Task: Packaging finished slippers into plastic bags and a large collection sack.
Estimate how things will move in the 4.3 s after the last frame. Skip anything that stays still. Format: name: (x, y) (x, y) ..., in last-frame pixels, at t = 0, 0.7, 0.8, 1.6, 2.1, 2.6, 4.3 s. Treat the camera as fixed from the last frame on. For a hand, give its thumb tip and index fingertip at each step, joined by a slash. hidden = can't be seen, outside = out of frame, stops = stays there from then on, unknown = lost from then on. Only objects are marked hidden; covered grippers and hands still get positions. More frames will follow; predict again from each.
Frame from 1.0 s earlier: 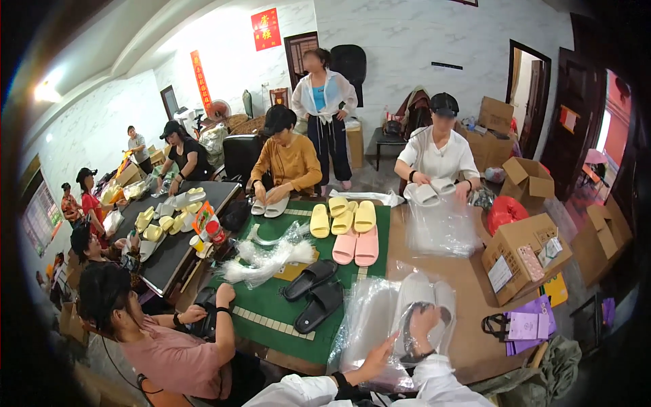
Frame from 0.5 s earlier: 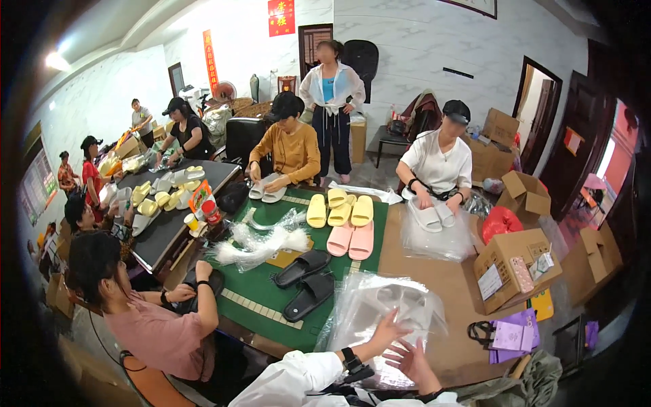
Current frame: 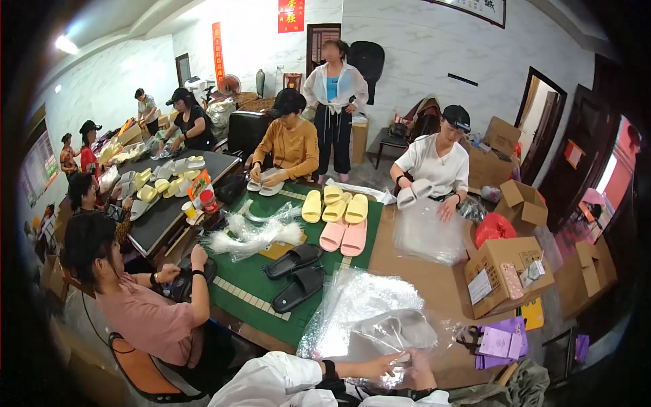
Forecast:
white slippers in clear plastic bag: (397, 334) (444, 298) stops
black slipper: (293, 260) (293, 260) (293, 260) (293, 260) (293, 260) (296, 264) (357, 310)
black slipper: (299, 289) (299, 289) (299, 289) (299, 289) (299, 289) (299, 289) (396, 313)
left hand: (393, 375)/(407, 353) (340, 356)/(345, 344) (341, 355)/(346, 341) (328, 341)/(317, 323) (321, 323)/(311, 303) (296, 283)/(292, 266) unknown
right hand: (406, 356)/(404, 349) (438, 328)/(434, 327) (420, 340)/(420, 341) (386, 347)/(397, 340) (344, 345)/(349, 331) (327, 352)/(333, 337) (374, 323)/(375, 320)

